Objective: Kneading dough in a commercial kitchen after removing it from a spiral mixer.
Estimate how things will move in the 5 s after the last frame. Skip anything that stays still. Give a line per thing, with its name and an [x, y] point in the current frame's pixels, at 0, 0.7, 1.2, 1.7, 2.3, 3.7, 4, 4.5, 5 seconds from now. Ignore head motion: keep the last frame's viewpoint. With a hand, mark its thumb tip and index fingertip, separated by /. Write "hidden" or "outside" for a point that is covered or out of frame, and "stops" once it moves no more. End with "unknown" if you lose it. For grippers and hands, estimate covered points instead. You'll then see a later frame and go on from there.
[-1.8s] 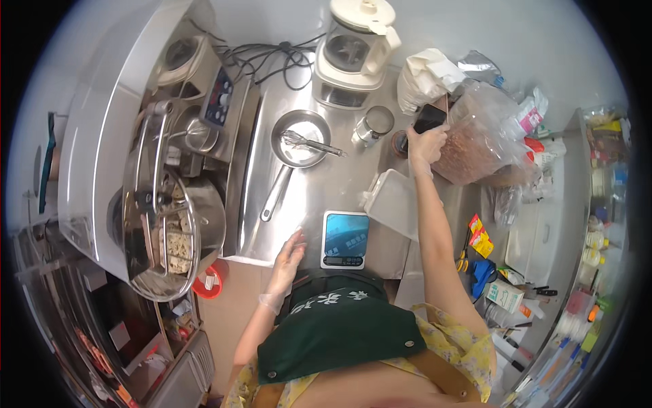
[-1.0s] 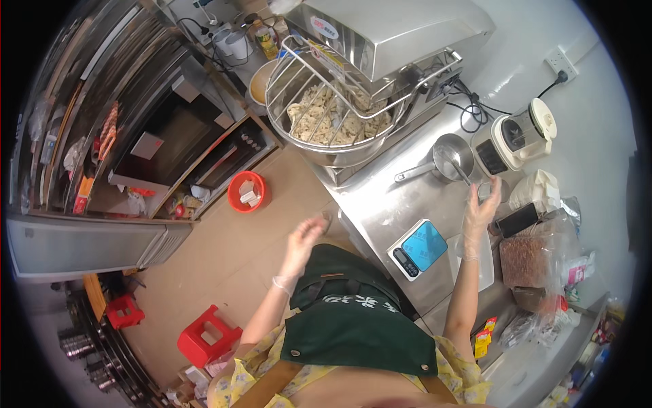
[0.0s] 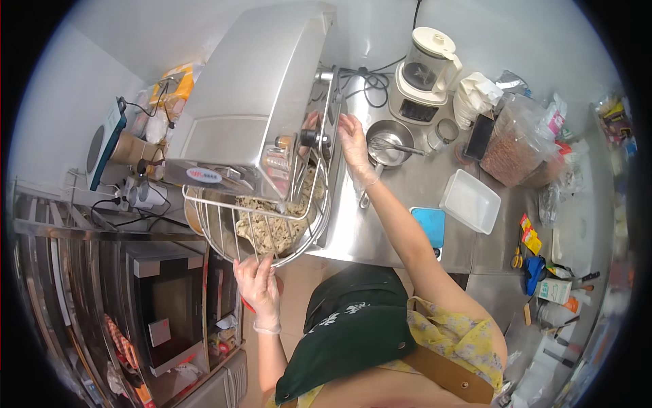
wire mixer safety guard: [255, 219] [262, 227] [266, 207] [267, 203] stops
left hand: [273, 270]/[271, 257] [280, 271]/[278, 261] [286, 264]/[281, 252] [249, 282]/[243, 271] [233, 285]/[229, 275] [244, 282]/[238, 271] stops
right hand: [340, 128]/[349, 115] [337, 132]/[346, 115] [374, 127]/[380, 99] [283, 263]/[264, 254] [277, 261]/[271, 255] stops

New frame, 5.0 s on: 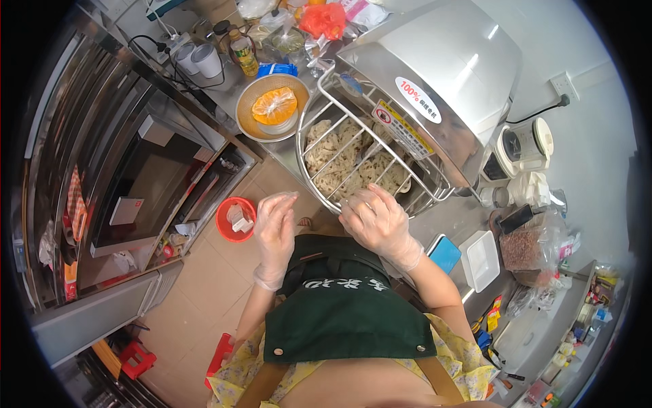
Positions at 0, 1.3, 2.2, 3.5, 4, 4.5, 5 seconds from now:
wire mixer safety guard: [361, 149] [379, 28] [460, 26] hidden hidden hidden hidden
large speckled dough mass: [351, 163] [351, 163] [357, 180] [379, 191] [353, 183] [389, 205] outside
left hand: [289, 212]/[295, 198] [305, 131]/[302, 121] [375, 209]/[382, 200] [363, 183]/[362, 149] [347, 170]/[360, 150] [354, 183]/[397, 174] outside
right hand: [348, 216]/[347, 207] [477, 143]/[466, 117] [517, 59]/[512, 55] [382, 168]/[397, 180] [357, 195]/[375, 169] [389, 199]/[410, 185] outside

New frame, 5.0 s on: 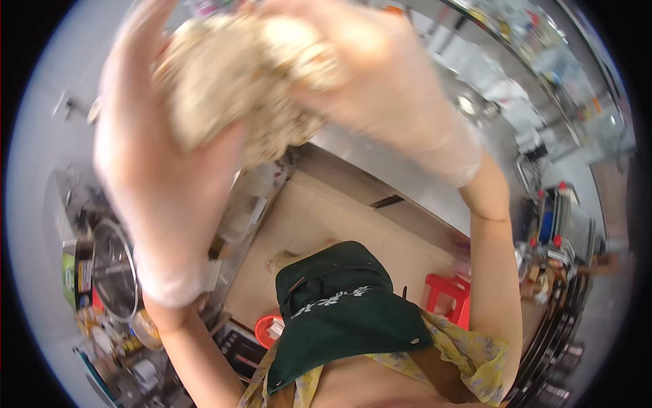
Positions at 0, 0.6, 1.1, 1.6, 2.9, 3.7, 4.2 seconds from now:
large speckled dough mass: [244, 87] [463, 156] hidden hidden hidden hidden hidden
left hand: [192, 108]/[166, 4] [393, 151]/[412, 94] [183, 269]/[174, 257] [119, 301]/[113, 299] [123, 280]/[119, 276] [137, 250]/[133, 250] [154, 273]/[158, 271]
right hand: [277, 65]/[257, 18] [458, 165]/[453, 147] [207, 204]/[187, 195] [142, 235]/[136, 228] [141, 248]/[140, 247] [149, 248]/[150, 251] [164, 235]/[168, 236]

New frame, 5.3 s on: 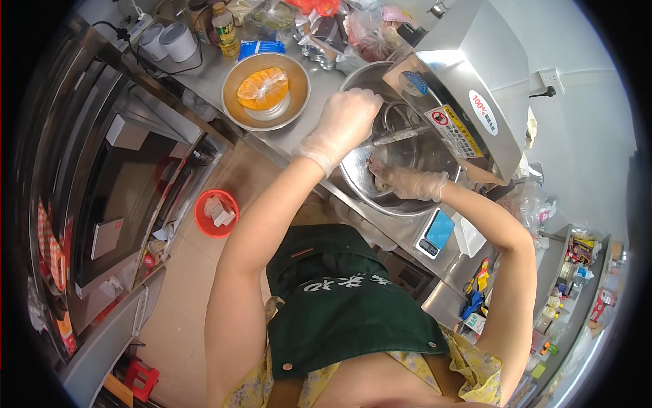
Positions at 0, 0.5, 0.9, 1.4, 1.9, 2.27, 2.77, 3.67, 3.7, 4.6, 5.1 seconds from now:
small dough scrap: [379, 181] [372, 158] [385, 167] [397, 166] [382, 185] [379, 193] hidden hidden hidden [455, 255] [376, 310]
left hand: [368, 112]/[374, 106] [367, 112]/[373, 106] [368, 113]/[374, 106] [368, 114]/[374, 106] [364, 111]/[377, 100] [358, 92]/[377, 78] [343, 92]/[357, 76] [271, 138]/[280, 117] [270, 141]/[278, 120] [314, 194]/[330, 183] [370, 275]/[381, 274]
right hand: [387, 183]/[371, 164] [378, 161]/[374, 155] [391, 170]/[391, 168] [398, 163]/[403, 164] [392, 188]/[394, 184] [383, 194]/[384, 191] [353, 122]/[363, 113] [352, 124]/[348, 115] [348, 134]/[342, 125] [461, 267]/[469, 243] [391, 307]/[384, 302]

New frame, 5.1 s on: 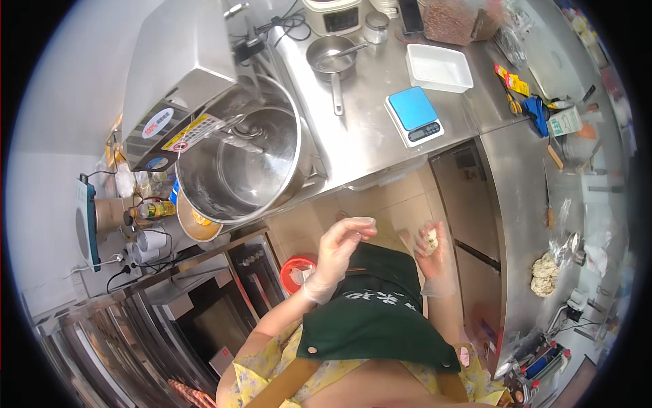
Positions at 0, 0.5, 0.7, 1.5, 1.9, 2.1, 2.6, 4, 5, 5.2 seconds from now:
large speckled dough mass: [544, 275] [544, 275] [544, 275] [531, 279] [536, 269] [534, 267] [537, 290] [525, 343] [555, 308] [550, 267]
small dough scrap: [430, 242] [472, 283] [524, 290] hidden hidden hidden hidden hidden hidden hidden
left hand: [359, 235]/[367, 224] [467, 264]/[472, 258] [492, 277]/[497, 276] [541, 272]/[546, 259] [538, 266]/[541, 256] [539, 258]/[542, 247] [539, 303]/[543, 294] [532, 285]/[543, 277] [555, 234]/[563, 221] [562, 252]/[559, 247]
right hand: [443, 223]/[429, 228] [486, 281]/[478, 276] [522, 291]/[527, 289] [541, 289]/[534, 285] [534, 270]/[540, 273] [541, 268]/[545, 270] [538, 303]/[536, 285] [531, 343]/[535, 329] [563, 303]/[562, 299] [553, 269]/[560, 267]

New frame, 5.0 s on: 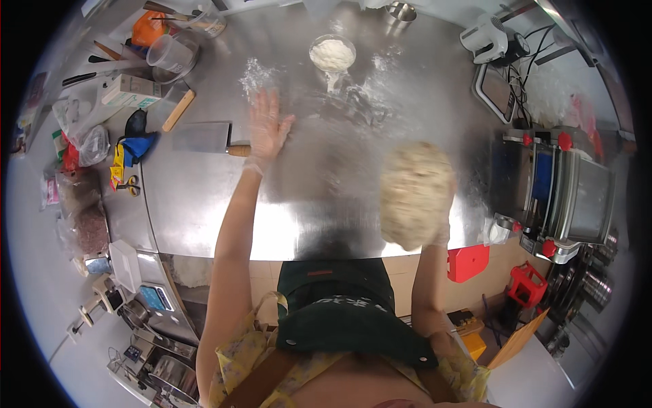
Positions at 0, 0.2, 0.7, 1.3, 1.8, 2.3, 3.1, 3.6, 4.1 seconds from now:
large speckled dough mass: [415, 194] [343, 150] [346, 151] [357, 159] [341, 195] [336, 152] [336, 206] [343, 168] [339, 165]
left hand: [291, 117]/[275, 92] [319, 118]/[322, 106] [335, 144]/[330, 128] [357, 181]/[353, 147] [330, 203]/[330, 176] [319, 164]/[315, 152] [335, 211]/[349, 188] [321, 140]/[332, 126] [344, 107]/[342, 105]
right hand: [417, 172]/[421, 145] [345, 148]/[355, 123] [334, 140]/[339, 124] [379, 118]/[372, 113] [357, 178]/[354, 169] [332, 115]/[337, 110] [346, 191]/[355, 177] [329, 141]/[332, 126] [406, 174]/[396, 168]

